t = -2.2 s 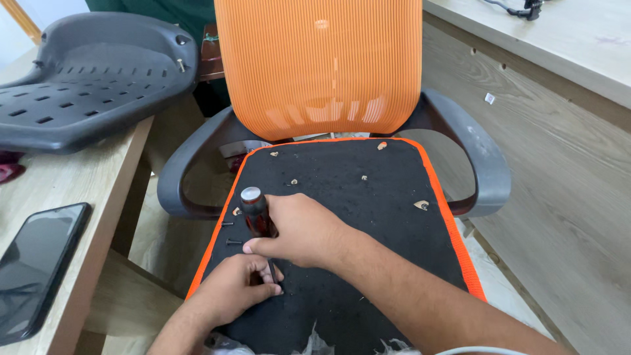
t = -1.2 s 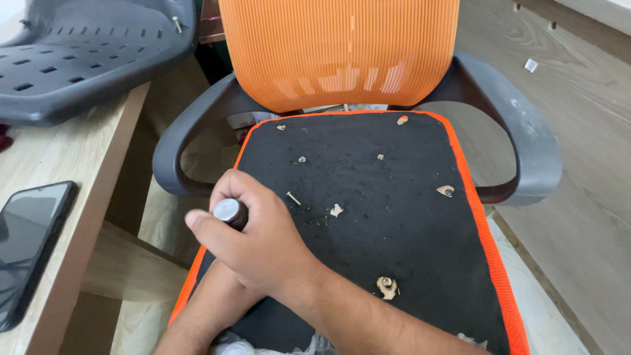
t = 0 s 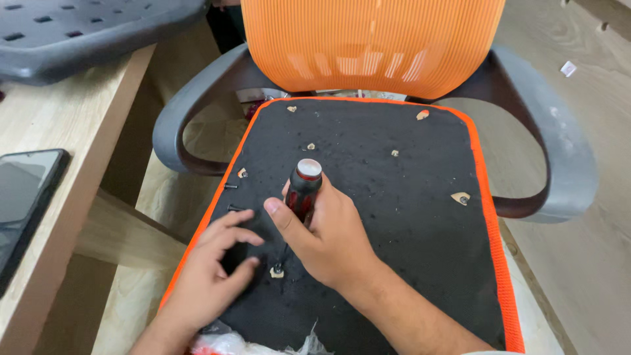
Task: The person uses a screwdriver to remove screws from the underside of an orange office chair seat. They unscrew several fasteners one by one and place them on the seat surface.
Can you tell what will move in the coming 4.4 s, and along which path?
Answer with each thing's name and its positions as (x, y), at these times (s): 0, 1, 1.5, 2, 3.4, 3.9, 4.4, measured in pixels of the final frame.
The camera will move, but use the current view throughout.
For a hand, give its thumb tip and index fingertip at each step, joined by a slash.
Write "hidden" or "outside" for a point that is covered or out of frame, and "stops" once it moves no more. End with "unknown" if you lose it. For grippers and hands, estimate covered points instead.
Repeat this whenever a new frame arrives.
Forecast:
red and black screwdriver: (300, 202) (371, 188) (390, 185) (384, 185) (469, 180) (496, 184) (476, 194)
left hand: (253, 264)/(253, 242) (254, 214)/(230, 172) (260, 205)/(251, 180) (260, 206)/(251, 183) (258, 205)/(258, 191) (259, 202)/(260, 194) (259, 206)/(249, 194)
right hand: (270, 203)/(290, 197) (380, 174)/(375, 176) (409, 168)/(401, 171) (397, 166)/(390, 171) (483, 149)/(479, 157) (516, 150)/(514, 158) (466, 174)/(467, 175)

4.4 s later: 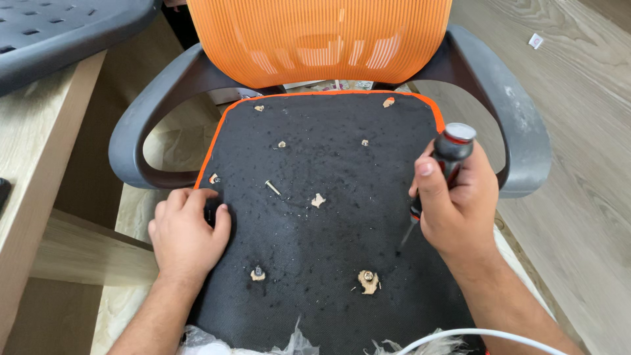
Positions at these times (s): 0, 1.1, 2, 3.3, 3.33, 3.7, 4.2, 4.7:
red and black screwdriver: (437, 179) (446, 194) (440, 215) (443, 212) (437, 213) (441, 209) (416, 212) (413, 207)
small black screw: hidden (218, 231) (227, 213) stops
left hand: (223, 210)/(212, 198) (212, 238)/(223, 226) (385, 273)/(387, 249) (376, 281)/(379, 270) (375, 280)/(379, 269) (378, 282)/(374, 268) (379, 283)/(373, 269) (381, 287)/(374, 271)
right hand: (425, 159)/(428, 160) (456, 166)/(448, 168) (461, 198)/(446, 187) (416, 212)/(428, 195) (409, 214)/(422, 198) (422, 205)/(429, 189) (384, 217)/(407, 196) (441, 188)/(405, 176)

